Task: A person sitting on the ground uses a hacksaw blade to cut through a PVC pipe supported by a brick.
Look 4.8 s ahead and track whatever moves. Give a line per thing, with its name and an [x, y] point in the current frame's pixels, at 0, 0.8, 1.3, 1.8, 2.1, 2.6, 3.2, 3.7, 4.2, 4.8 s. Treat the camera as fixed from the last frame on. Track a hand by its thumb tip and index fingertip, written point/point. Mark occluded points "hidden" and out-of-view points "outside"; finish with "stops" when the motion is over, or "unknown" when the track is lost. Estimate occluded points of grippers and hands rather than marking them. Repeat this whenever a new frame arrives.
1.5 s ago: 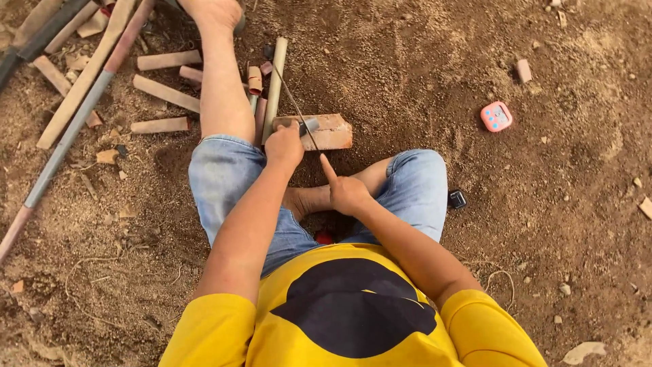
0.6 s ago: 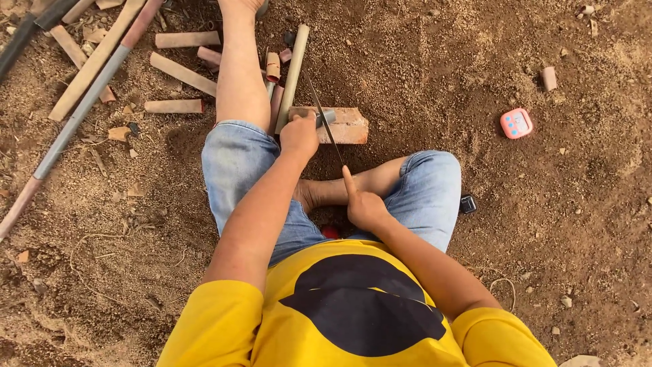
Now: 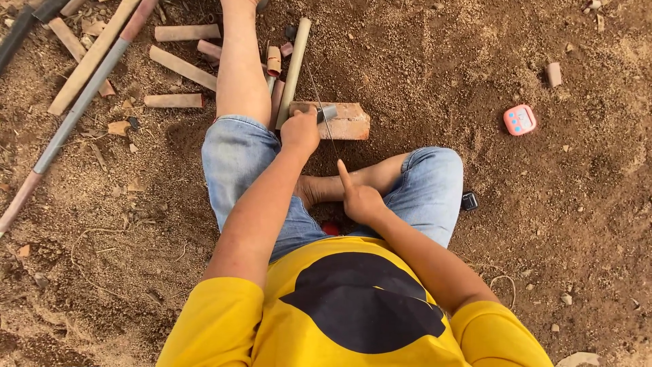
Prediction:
right hand: [349, 192]/[342, 161] [353, 196]/[347, 164] [347, 179]/[349, 150] [352, 180]/[351, 153] [345, 175]/[343, 147] [341, 168]/[341, 137] [346, 182]/[340, 150] [343, 185]/[345, 154] [347, 176]/[348, 154] [350, 180]/[350, 177]

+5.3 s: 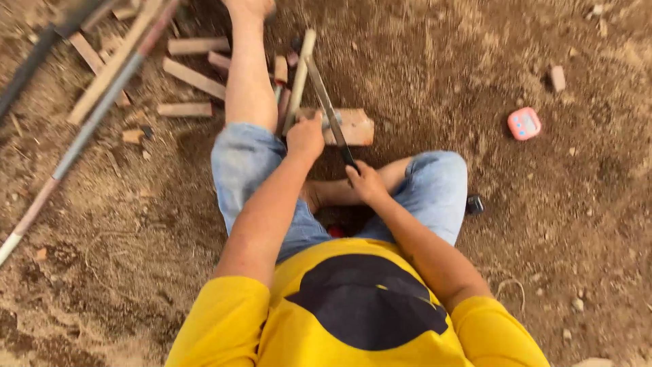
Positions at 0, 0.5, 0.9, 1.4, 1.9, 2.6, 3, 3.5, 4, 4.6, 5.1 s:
hand saw with black handle: [332, 118] [329, 111] [327, 104] [320, 98] [326, 109] [332, 124] [325, 109] stops
right hand: [345, 169]/[352, 166] [354, 145]/[336, 156] [346, 143]/[339, 146] [353, 140]/[353, 147] [354, 165]/[349, 137] [356, 159]/[344, 172] [349, 151]/[341, 166] stops

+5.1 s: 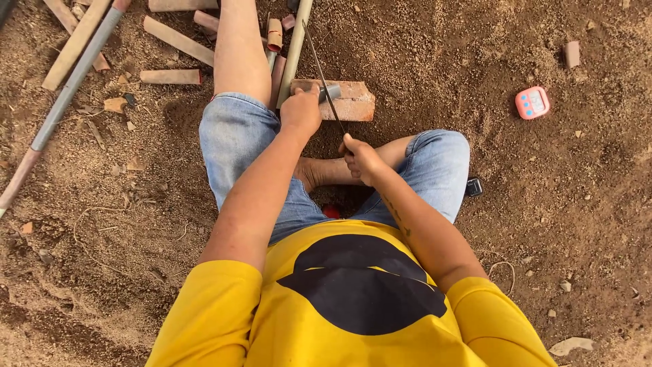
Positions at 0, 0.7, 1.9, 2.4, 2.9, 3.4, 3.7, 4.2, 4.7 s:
hand saw with black handle: [324, 85] [328, 94] [332, 105] [328, 101] [330, 98] [329, 90] [326, 79] [327, 81] [328, 87]
right hand: [347, 134]/[340, 151] [348, 141]/[340, 158] [353, 158]/[342, 172] [348, 152]/[338, 166] [350, 150]/[339, 162] [352, 137]/[340, 153] [348, 132]/[338, 149] [346, 135]/[334, 150] [347, 139]/[335, 155]

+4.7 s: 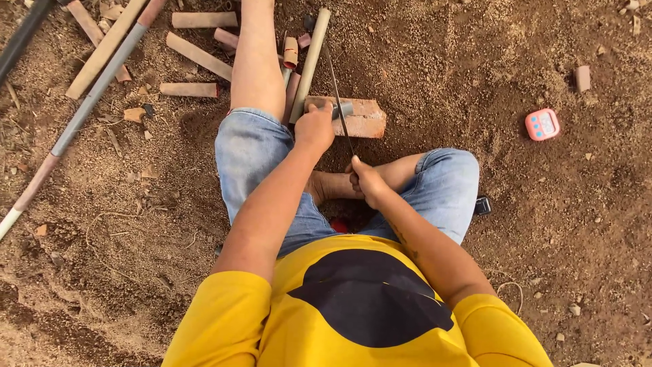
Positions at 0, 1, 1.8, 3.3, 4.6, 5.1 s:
hand saw with black handle: [339, 108] [339, 112] [340, 107] [369, 83] [341, 116] [386, 111]
short gray PVC pipe with fitting: [334, 112] [331, 105] [327, 94] [321, 88] [296, 85] [301, 90]
left hand: [324, 122]/[326, 103] [320, 115]/[324, 96] [321, 103]/[318, 85] [325, 100]/[319, 73] [293, 62]/[291, 76] [297, 67]/[300, 79]
right hand: [357, 156]/[346, 172] [358, 163]/[348, 176] [348, 159]/[349, 165] [363, 139]/[375, 127] [363, 174]/[360, 174] [388, 170]/[403, 151]

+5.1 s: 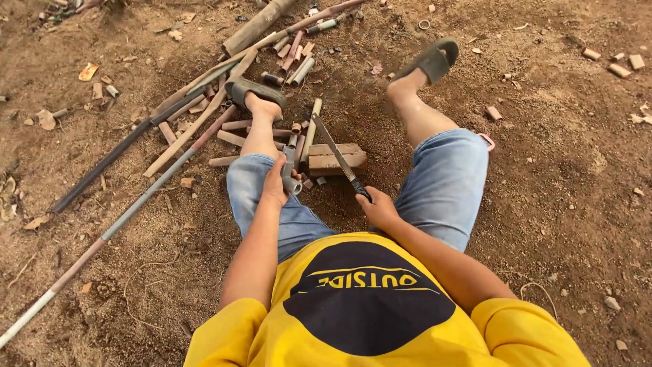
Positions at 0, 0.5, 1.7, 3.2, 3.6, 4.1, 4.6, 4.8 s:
hand saw with black handle: [340, 160] [333, 154] [338, 150] [315, 156] [310, 151] [310, 149] [311, 152] [314, 156]
short gray PVC pipe with fitting: [289, 170] [279, 169] [280, 128] [304, 160] stops
left hand: [284, 155]/[288, 166] [276, 148]/[283, 163] [286, 118]/[285, 125] [305, 162]/[301, 157] stops
right hand: [356, 195]/[366, 190] [351, 188]/[356, 183] [362, 171]/[362, 167] [346, 187]/[336, 171] [341, 180]/[330, 166] [341, 182]/[329, 165] [343, 189]/[331, 168] [348, 192]/[335, 171]

